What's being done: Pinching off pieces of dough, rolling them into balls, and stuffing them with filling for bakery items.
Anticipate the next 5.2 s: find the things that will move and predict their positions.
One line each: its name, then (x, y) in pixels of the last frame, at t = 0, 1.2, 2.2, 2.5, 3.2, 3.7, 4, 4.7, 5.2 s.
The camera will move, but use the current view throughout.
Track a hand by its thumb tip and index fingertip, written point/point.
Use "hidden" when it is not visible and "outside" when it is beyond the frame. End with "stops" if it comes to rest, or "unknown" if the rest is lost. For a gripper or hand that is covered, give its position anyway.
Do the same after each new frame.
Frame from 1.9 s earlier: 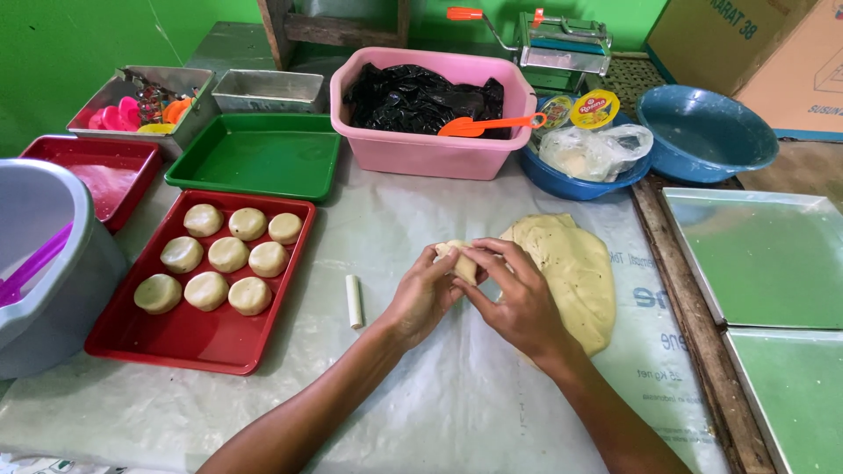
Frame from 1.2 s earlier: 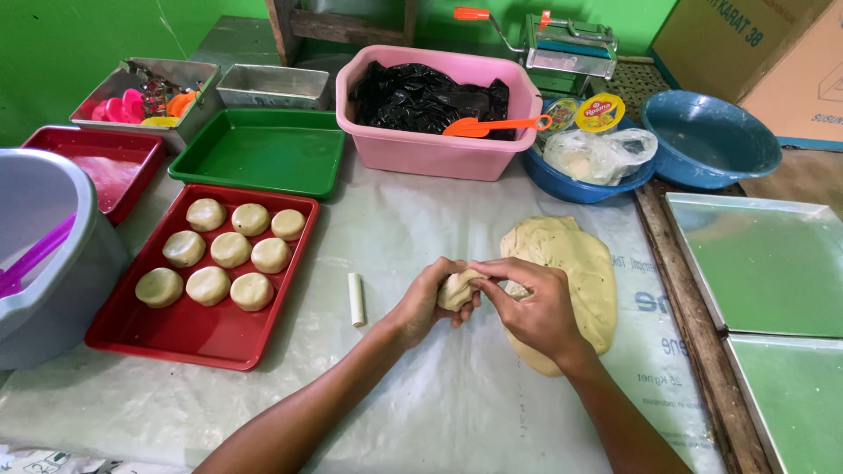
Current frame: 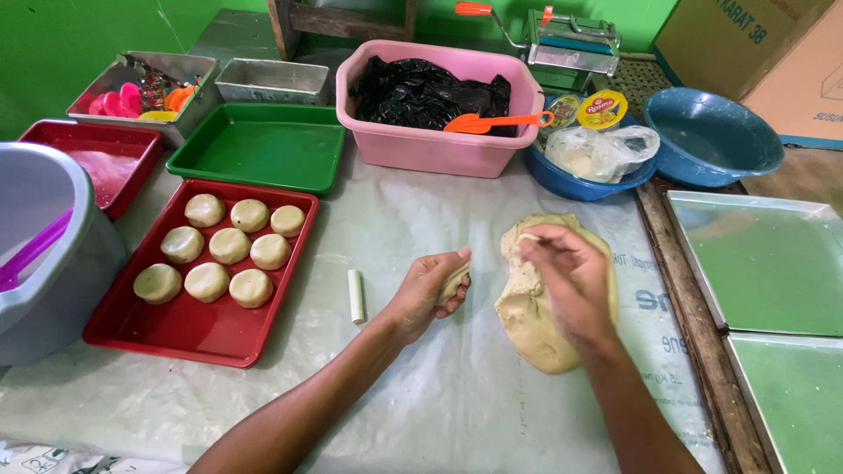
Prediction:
small round piece of dough: (453, 282) (432, 276) (434, 267) (432, 268) (461, 267) (496, 259) (435, 272) (437, 275) (455, 274)
left hand: (466, 250)/(465, 280) (467, 255)/(447, 290) (469, 258)/(468, 253) (466, 246)/(449, 285) (418, 225)/(470, 253) (415, 193)/(462, 227) (388, 187)/(441, 177) (405, 248)/(399, 166) (443, 235)/(410, 160)
right hand: (522, 245)/(523, 231) (534, 293)/(535, 284) (529, 253)/(542, 243) (523, 254)/(531, 240) (453, 286)/(461, 246) (460, 222)/(463, 261) (403, 292)/(415, 217) (454, 276)/(438, 217) (489, 253)/(439, 229)

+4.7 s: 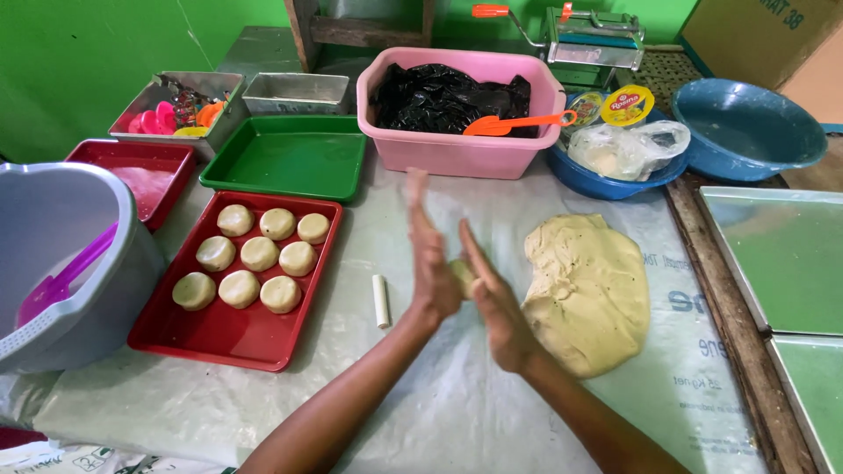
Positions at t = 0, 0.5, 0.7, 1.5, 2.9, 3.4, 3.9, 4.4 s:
small round piece of dough: (461, 276) (479, 276) (481, 275) (491, 269) (504, 277) (477, 282) (501, 286) (533, 293)
left hand: (429, 250)/(423, 170) (466, 238)/(434, 163) (483, 239)/(437, 168) (518, 264)/(473, 192) (518, 300)/(484, 195) (461, 240)/(437, 174) (505, 263)/(490, 210) (542, 322)/(506, 207)
right hand: (477, 277)/(462, 220) (513, 255)/(462, 232) (527, 253)/(473, 220) (551, 243)/(498, 198) (558, 250)/(500, 213) (510, 258)/(460, 234) (520, 259)/(502, 314) (586, 249)/(535, 192)

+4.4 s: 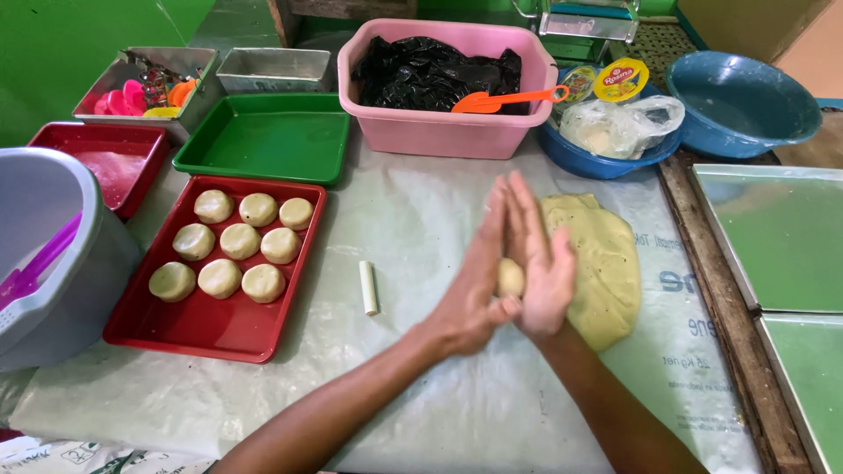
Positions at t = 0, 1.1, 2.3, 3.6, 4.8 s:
small round piece of dough: (510, 278) (476, 272) (446, 260) (512, 261) (464, 246)
left hand: (517, 308)/(481, 190) (459, 258)/(458, 163) (420, 206)/(408, 163) (536, 280)/(510, 257) (482, 254)/(453, 210)
right hand: (563, 230)/(512, 173) (495, 231)/(467, 206) (470, 257)/(453, 218) (607, 217)/(541, 160) (451, 268)/(448, 223)

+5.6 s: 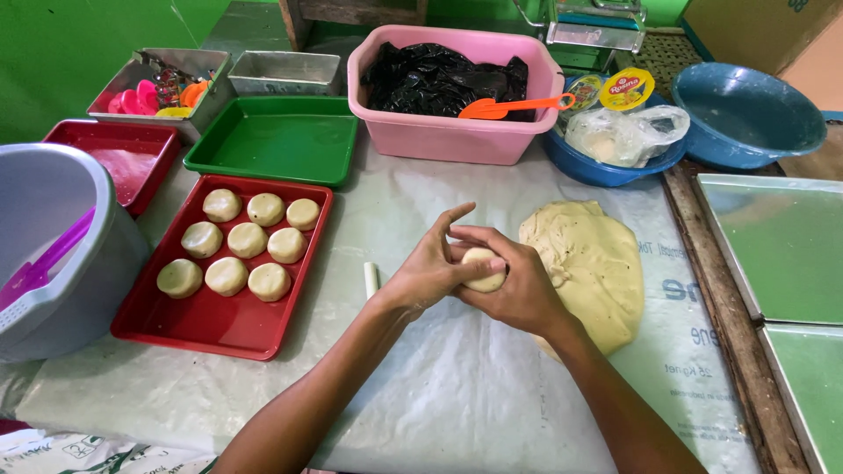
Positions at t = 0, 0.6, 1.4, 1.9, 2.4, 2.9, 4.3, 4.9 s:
small round piece of dough: (482, 269) (486, 260) (495, 265) (494, 255) (477, 246) (484, 236) (480, 243) (481, 261)
left hand: (494, 263)/(470, 206) (499, 273)/(467, 199) (504, 270)/(466, 206) (501, 270)/(471, 204) (494, 243)/(481, 207) (502, 257)/(478, 220) (499, 257)/(496, 244) (499, 267)/(490, 233)
right hand: (450, 287)/(450, 235) (465, 273)/(465, 219) (462, 276)/(464, 252) (469, 265)/(473, 237) (468, 267)/(465, 221) (469, 255)/(477, 214) (468, 276)/(467, 214) (455, 281)/(462, 238)

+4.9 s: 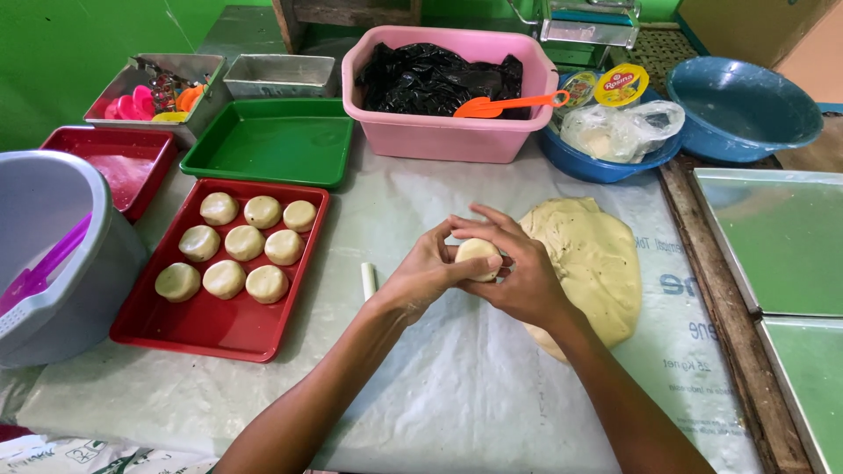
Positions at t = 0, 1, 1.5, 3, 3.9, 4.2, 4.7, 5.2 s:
left hand: (494, 265)/(485, 231) (494, 258)/(475, 211) (486, 240)/(469, 209) (499, 268)/(476, 212) (502, 273)/(479, 216) (491, 251)/(466, 208) (486, 242)/(472, 205) (498, 251)/(480, 207)
right hand: (450, 280)/(457, 237) (464, 272)/(455, 213) (455, 283)/(452, 225) (460, 271)/(465, 225) (458, 269)/(466, 246) (459, 270)/(455, 225) (452, 272)/(453, 214) (462, 268)/(463, 213)

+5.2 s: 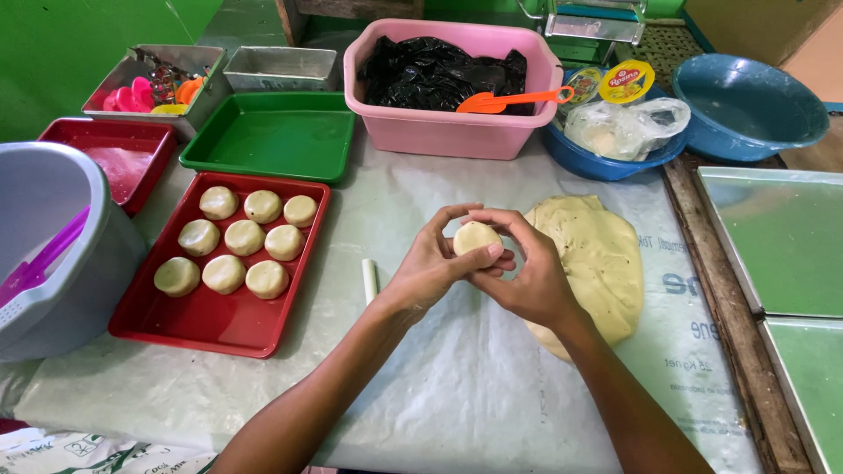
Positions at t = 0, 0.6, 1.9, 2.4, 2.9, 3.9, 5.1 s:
left hand: (501, 248)/(483, 204) (485, 235)/(470, 205) (489, 233)/(478, 205) (499, 256)/(481, 209) (505, 278)/(484, 208) (495, 254)/(462, 200) (495, 256)/(475, 203)
right hand: (465, 265)/(467, 210) (455, 272)/(458, 219) (455, 279)/(458, 226) (457, 278)/(466, 226) (463, 285)/(460, 237) (466, 267)/(464, 215) (464, 265)/(476, 226)

